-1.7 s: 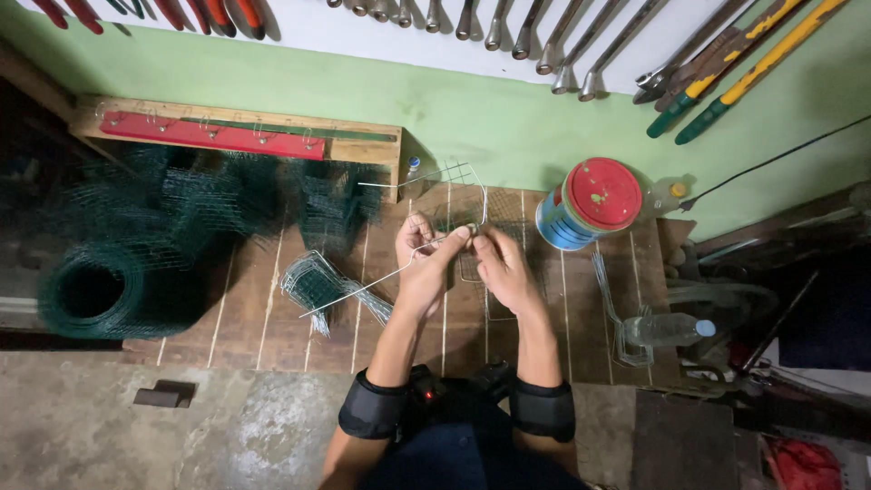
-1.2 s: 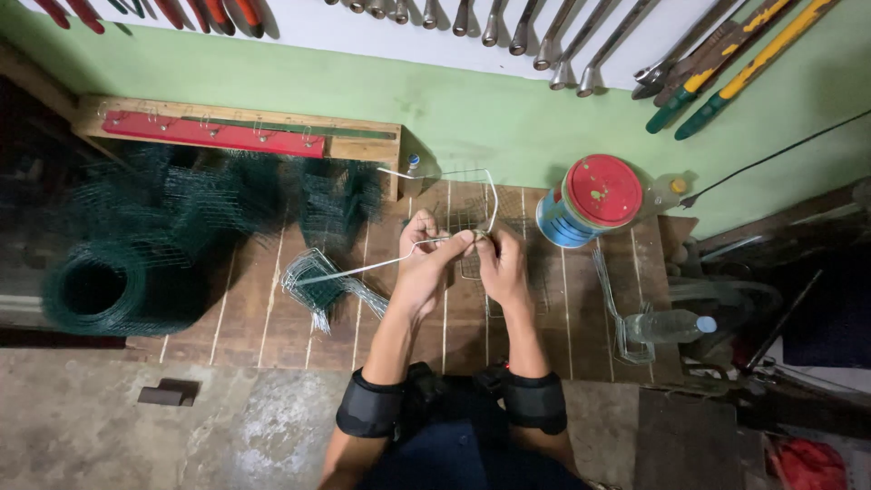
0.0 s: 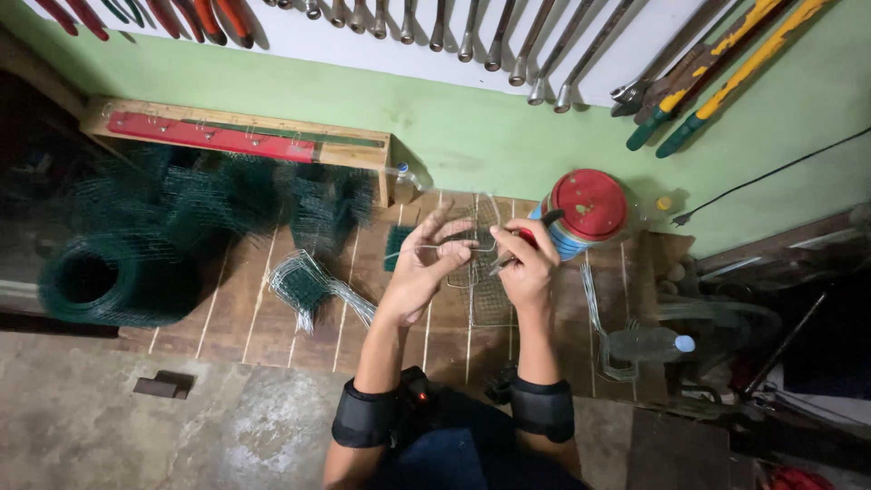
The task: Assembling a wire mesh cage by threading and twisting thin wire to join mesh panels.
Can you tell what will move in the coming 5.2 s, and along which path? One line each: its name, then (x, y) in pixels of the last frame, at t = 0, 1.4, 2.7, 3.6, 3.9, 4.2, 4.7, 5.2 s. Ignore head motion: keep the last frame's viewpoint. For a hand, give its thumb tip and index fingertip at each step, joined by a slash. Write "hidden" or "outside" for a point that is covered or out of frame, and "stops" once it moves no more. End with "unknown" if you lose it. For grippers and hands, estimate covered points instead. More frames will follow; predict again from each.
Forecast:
bent wire frame with mesh panel: (465, 225) (523, 236) (484, 216) (440, 209) (432, 205) (429, 198) (429, 198) (439, 203)
red-handled pliers: (521, 242) (582, 272) (513, 250) (502, 241) (458, 245) (453, 240) (447, 245) (484, 245)
left hand: (464, 253)/(450, 206) (533, 269)/(519, 233) (491, 246)/(475, 223) (431, 242)/(429, 217) (426, 239)/(422, 214) (427, 235)/(417, 211) (421, 232)/(408, 212) (435, 246)/(417, 203)
right hand: (503, 237)/(495, 227) (551, 265)/(565, 254) (512, 247)/(499, 243) (446, 246)/(458, 229) (442, 240)/(455, 234) (444, 232)/(443, 231) (441, 240)/(435, 237) (465, 228)/(467, 248)

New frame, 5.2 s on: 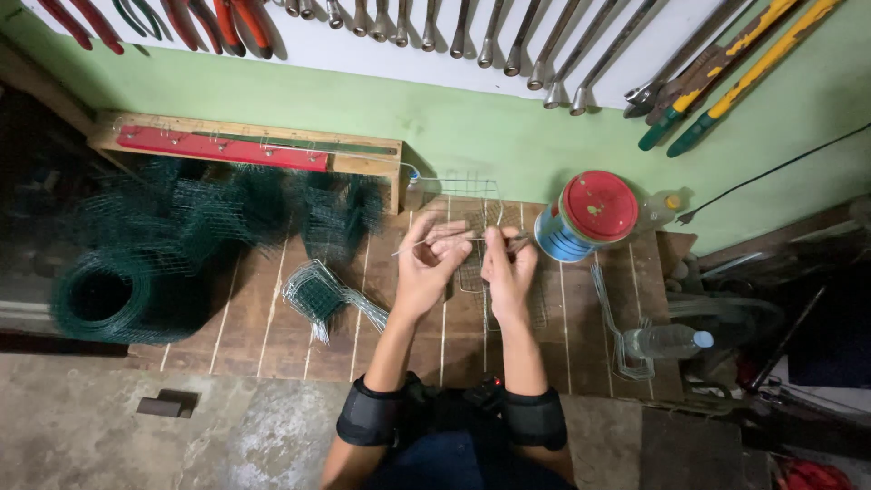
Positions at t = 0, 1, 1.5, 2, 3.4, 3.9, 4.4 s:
bent wire frame with mesh panel: (467, 207) (472, 210) (433, 225) (427, 225) (442, 205) (447, 216) (409, 207)
red-handled pliers: (512, 246) (514, 248) (493, 242) (504, 244) (501, 256) (506, 263) (469, 261)
left hand: (465, 249)/(445, 208) (445, 253)/(416, 202) (426, 227)/(398, 193) (417, 221)/(400, 198) (455, 238)/(441, 213) (465, 244)/(456, 224) (434, 232)/(421, 214)
right hand: (493, 231)/(494, 250) (499, 231)/(501, 250) (475, 235)/(472, 222) (481, 234)/(486, 246) (471, 245)/(471, 234) (481, 243)/(480, 239) (478, 246)/(461, 239)

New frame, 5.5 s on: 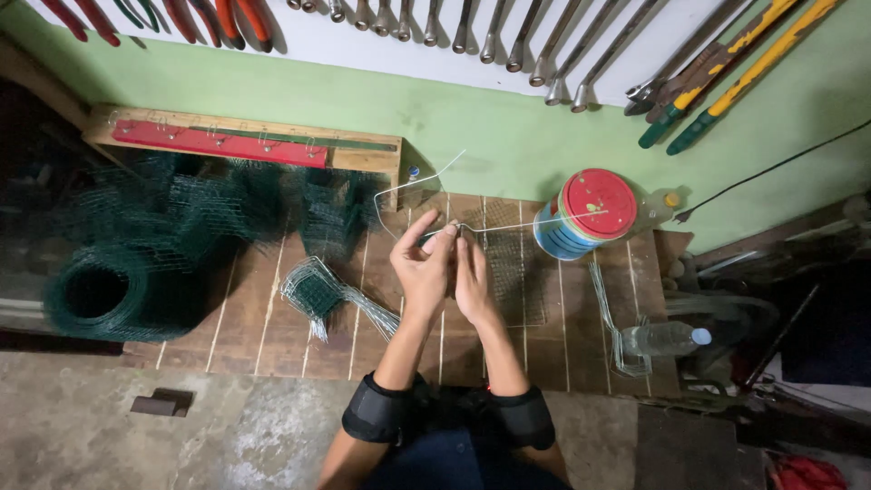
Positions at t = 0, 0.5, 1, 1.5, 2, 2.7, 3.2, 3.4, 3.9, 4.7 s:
bent wire frame with mesh panel: (425, 203) (433, 212) (437, 207) (442, 209) (438, 215) (453, 212) (465, 213) (467, 208) (532, 236) (543, 243)
red-handled pliers: (468, 252) (461, 280) (479, 243) (485, 247) (467, 263) (509, 258) (517, 264) (528, 260) (578, 252) (591, 261)
left hand: (450, 231)/(437, 211) (450, 233)/(448, 224) (453, 242)/(447, 217) (461, 243)/(456, 221) (454, 235)/(451, 223) (471, 243)/(455, 209) (490, 240)/(472, 215) (489, 239)/(469, 211) (535, 260)/(528, 227) (549, 269)/(543, 237)
right hand: (462, 241)/(450, 228) (468, 238)/(451, 260) (467, 245)/(472, 222) (472, 243)/(480, 225) (466, 244)/(456, 249) (488, 246)/(484, 252) (507, 241)/(500, 245) (511, 260)/(513, 235) (545, 269)/(556, 243) (559, 277)/(568, 253)

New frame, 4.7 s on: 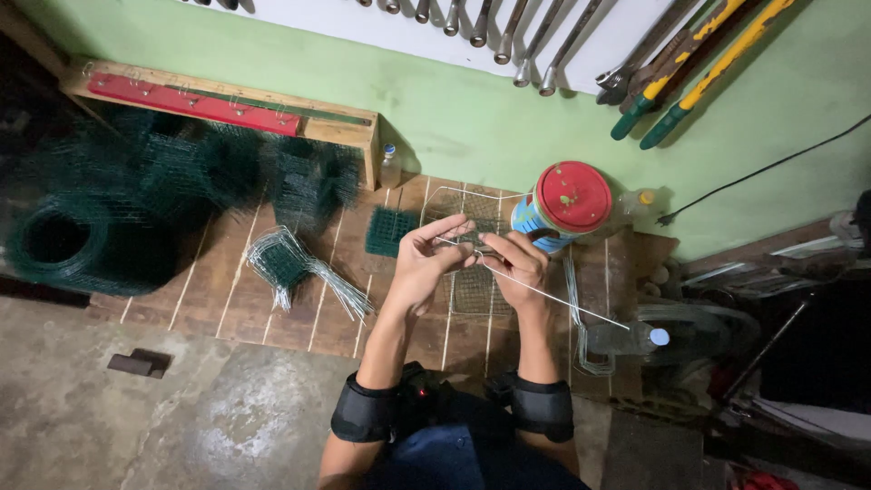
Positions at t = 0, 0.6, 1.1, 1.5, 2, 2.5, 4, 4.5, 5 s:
bent wire frame with mesh panel: (460, 222) (440, 202) (405, 184) (386, 179) (359, 169) (369, 171) (358, 163) (366, 173) (364, 169)
red-handled pliers: (506, 244) (484, 245) (456, 231) (431, 239) (414, 238) (404, 233) (392, 232) (381, 229) (388, 231)
left hand: (463, 248)/(464, 216) (457, 238)/(454, 208) (423, 217)/(408, 183) (396, 221)/(388, 176) (371, 213)/(367, 177) (373, 216)/(374, 181) (356, 196)/(357, 172) (370, 205)/(369, 183) (368, 199)/(366, 179)
right hand: (474, 258)/(483, 233) (470, 241)/(479, 240) (443, 231)/(444, 221) (431, 216)/(431, 219) (423, 213)/(416, 214) (415, 203)/(412, 215) (399, 210)/(390, 200) (380, 207)/(381, 208) (388, 212)/(389, 210)

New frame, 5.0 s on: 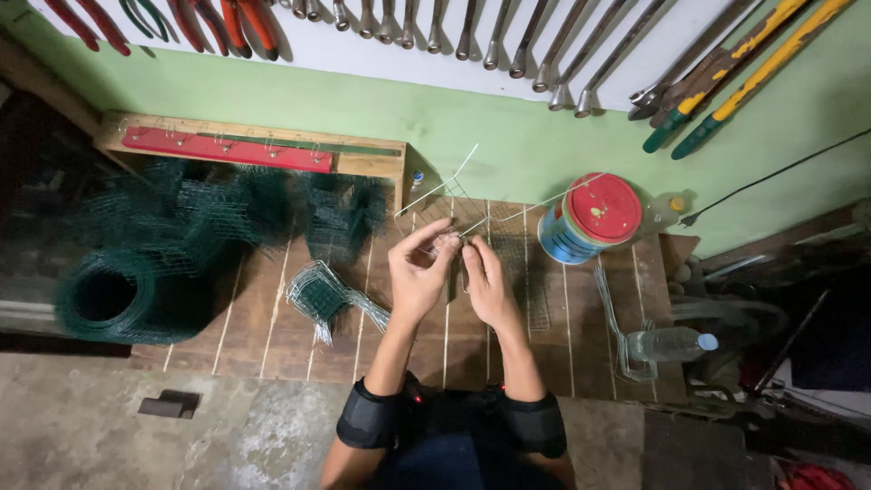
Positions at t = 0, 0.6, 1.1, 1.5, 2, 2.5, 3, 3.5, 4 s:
bent wire frame with mesh panel: (444, 211) (453, 219) (469, 229) (478, 234) (461, 227) (472, 233) (471, 229) (483, 241) (508, 242)
red-handled pliers: (467, 267) (467, 263) (491, 264) (500, 267) (498, 270) (501, 274) (503, 273) (491, 278) (534, 275)
left hand: (455, 241)/(451, 221) (451, 241)/(451, 225) (457, 259)/(464, 233) (464, 265)/(474, 240) (470, 264)/(471, 240) (474, 269)/(478, 241) (476, 265)/(476, 240) (481, 262)/(492, 245) (503, 267)/(510, 244)
right hand: (467, 250)/(463, 246) (463, 245)/(456, 252) (473, 259)/(479, 244) (478, 265)/(485, 252) (484, 260)/(481, 253) (480, 265)/(489, 261) (486, 265)/(486, 255) (493, 259)/(484, 259) (510, 272)/(522, 255)

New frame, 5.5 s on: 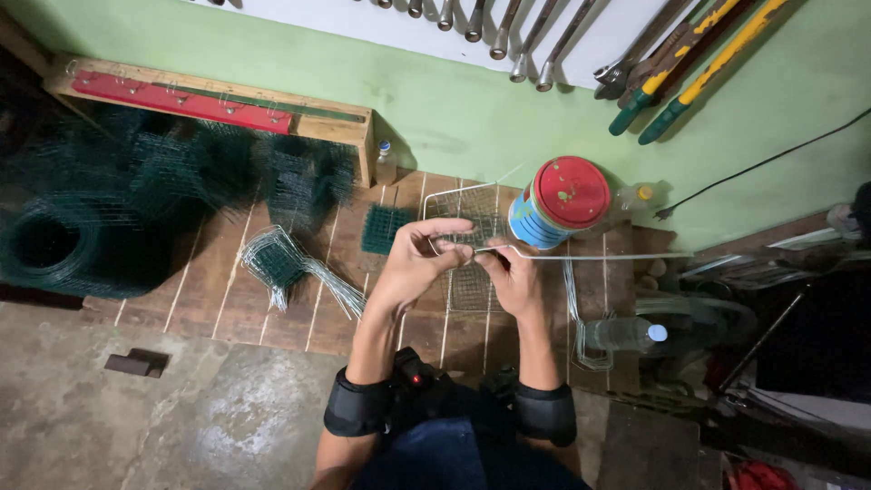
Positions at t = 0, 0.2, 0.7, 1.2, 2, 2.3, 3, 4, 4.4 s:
bent wire frame with mesh panel: (465, 219) (469, 209) (467, 203) (469, 214) (423, 238) (411, 244) (402, 203) (394, 189) (398, 190)
red-handled pliers: (501, 259) (498, 251) (499, 243) (511, 238) (465, 231) (455, 237) (436, 228) (425, 225) (434, 222)
left hand: (464, 256)/(471, 227) (472, 241)/(472, 219) (477, 237)/(473, 209) (469, 239)/(462, 212) (389, 211)/(402, 212) (374, 215)/(392, 219) (361, 196)/(372, 191) (382, 226)/(383, 192) (384, 227)/(372, 200)
right hand: (476, 255)/(486, 247) (479, 242)/(483, 243) (486, 238)/(484, 225) (497, 231)/(493, 238) (449, 228)/(449, 205) (438, 233)/(436, 212) (440, 211)/(443, 183) (419, 207)/(425, 195) (418, 211)/(428, 196)

